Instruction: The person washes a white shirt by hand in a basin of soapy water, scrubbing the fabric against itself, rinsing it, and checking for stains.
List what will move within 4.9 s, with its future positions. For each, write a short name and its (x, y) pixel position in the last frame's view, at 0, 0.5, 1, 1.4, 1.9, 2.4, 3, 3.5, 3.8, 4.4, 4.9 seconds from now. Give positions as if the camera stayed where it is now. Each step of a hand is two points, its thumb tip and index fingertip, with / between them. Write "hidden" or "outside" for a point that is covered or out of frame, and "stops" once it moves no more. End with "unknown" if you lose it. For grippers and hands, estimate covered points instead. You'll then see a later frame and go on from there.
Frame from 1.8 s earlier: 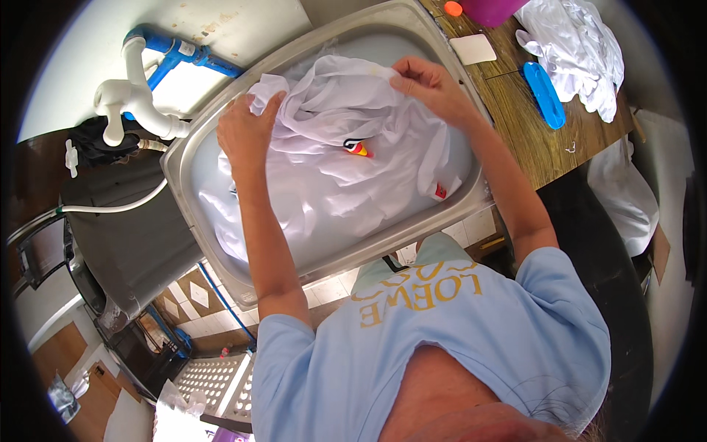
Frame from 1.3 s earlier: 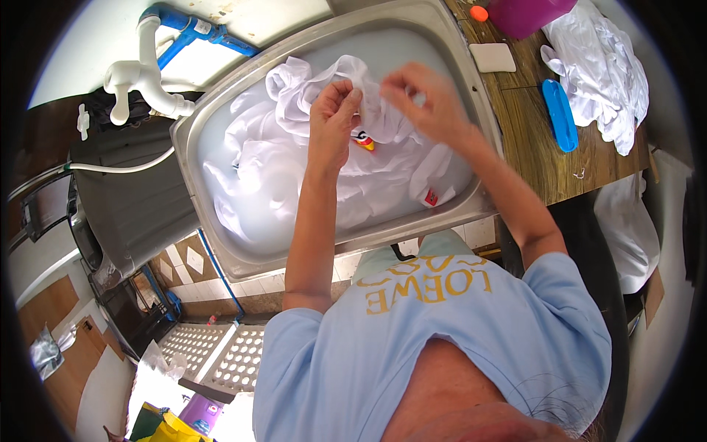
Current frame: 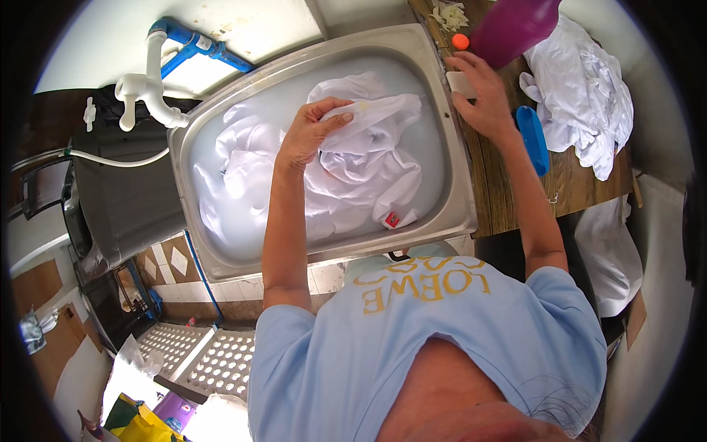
wet white shirt with red label: (353, 160) (362, 165) (362, 165) (364, 176) (369, 175) (359, 172) (330, 169) (332, 169) (342, 185) (355, 188) (333, 178)
cream soap bar: (460, 84) (444, 70) (371, 82) (334, 101) (382, 69) (474, 89) stops
left hand: (351, 117)/(355, 106) (351, 124)/(364, 109) (345, 121)/(357, 105) (354, 117)/(361, 100) (361, 131)/(373, 100) (354, 122)/(368, 106) (322, 97)/(316, 103) (335, 83)/(333, 93) (385, 98)/(372, 108) (387, 89)/(375, 97) (355, 68)/(344, 83)
right hand: (455, 88)/(451, 62) (466, 77)/(449, 54) (376, 89)/(367, 74) (326, 108)/(328, 88) (365, 75)/(373, 64) (386, 87)/(384, 83) (368, 88)/(361, 88) (374, 78)/(366, 89) (373, 77)/(358, 91) (398, 87)/(385, 100) (380, 70)/(375, 94)

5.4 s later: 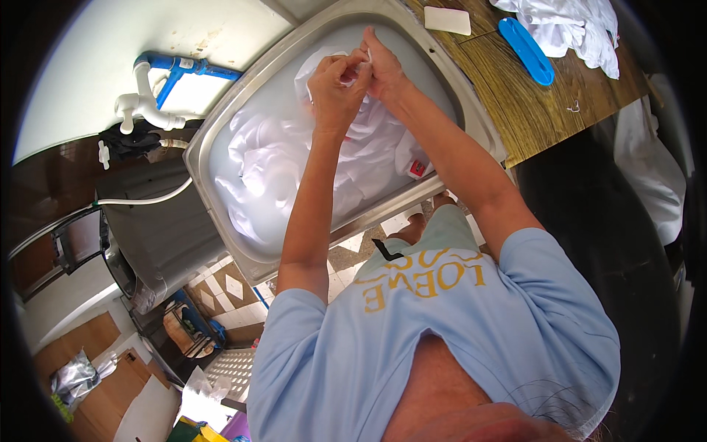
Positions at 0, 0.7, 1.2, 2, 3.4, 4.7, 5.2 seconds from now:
wet white shirt with red label: (356, 146) (354, 142) (346, 132) (345, 131) (359, 146) (347, 144) (344, 143)
left hand: (368, 67)/(363, 58) (339, 66)/(337, 65) outside outside (336, 50)/(338, 61) (270, 91)/(290, 109) (251, 98)/(274, 113)
right hand: (369, 27)/(368, 51) (367, 26)/(364, 49) (370, 32)/(367, 54) (376, 24)/(370, 43) (343, 49)/(330, 64) (332, 44)/(339, 70) (326, 41)/(334, 67)

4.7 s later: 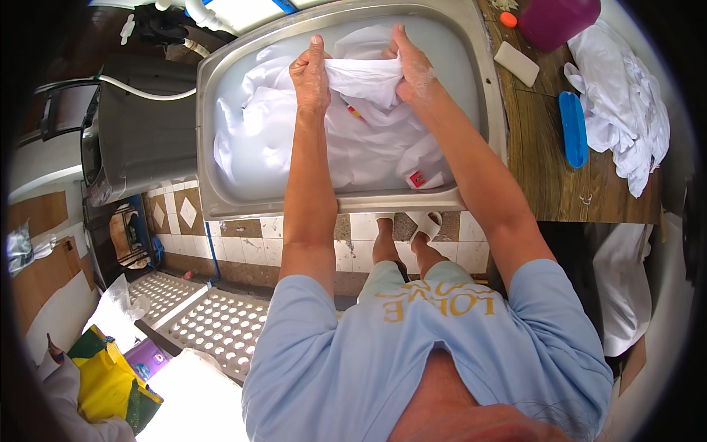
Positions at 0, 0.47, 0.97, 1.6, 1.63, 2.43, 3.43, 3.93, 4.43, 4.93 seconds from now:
wet white shirt with red label: (362, 124) (360, 122) (354, 121) (375, 116) (377, 113) (367, 133) (368, 120) (360, 111) (370, 117) (353, 117)
left hand: (317, 38)/(326, 64) (295, 36)/(309, 61) (296, 39)/(300, 58) (346, 54)/(348, 50) (348, 47)/(352, 44) (383, 28)/(378, 44) (342, 26)/(363, 52) (403, 29)/(392, 50) (344, 26)/(354, 50) (395, 32)/(384, 53)
right hand: (399, 27)/(392, 53) (397, 21)/(389, 47) (384, 32)/(381, 39) (399, 39)/(392, 39) (396, 39)/(388, 39) (382, 32)/(367, 42) (402, 25)/(405, 47) (406, 36)/(386, 35) (408, 24)/(398, 41) (397, 26)/(380, 39)

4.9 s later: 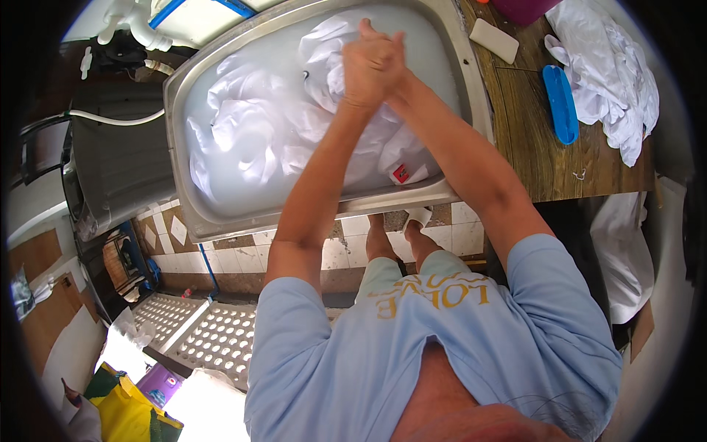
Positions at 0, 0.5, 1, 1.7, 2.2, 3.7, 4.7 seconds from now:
wet white shirt with red label: (326, 116) (352, 117) (351, 113) (327, 101) (343, 126) (339, 114) (331, 101)
left hand: (360, 21)/(351, 44) (336, 60)/(326, 72) (323, 43)/(333, 44) (396, 26)/(380, 40) (372, 21)/(359, 41) (319, 8)/(317, 44) (414, 35)/(408, 59)
right hand: (362, 15)/(345, 31) (373, 42)/(378, 37) (386, 27)/(378, 31) (389, 31)/(375, 39) (364, 31)/(348, 43) (418, 17)/(413, 40) (382, 37)/(370, 38)

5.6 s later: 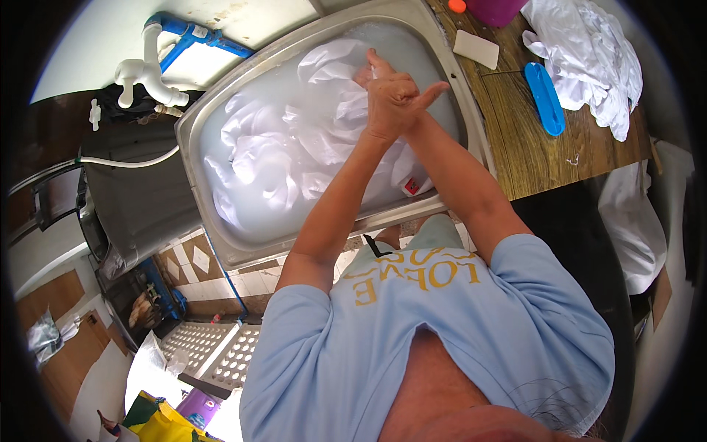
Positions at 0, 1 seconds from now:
left hand: (398, 60)/(392, 80) (326, 61)/(316, 85)
right hand: (371, 57)/(365, 69) (398, 32)/(402, 54)

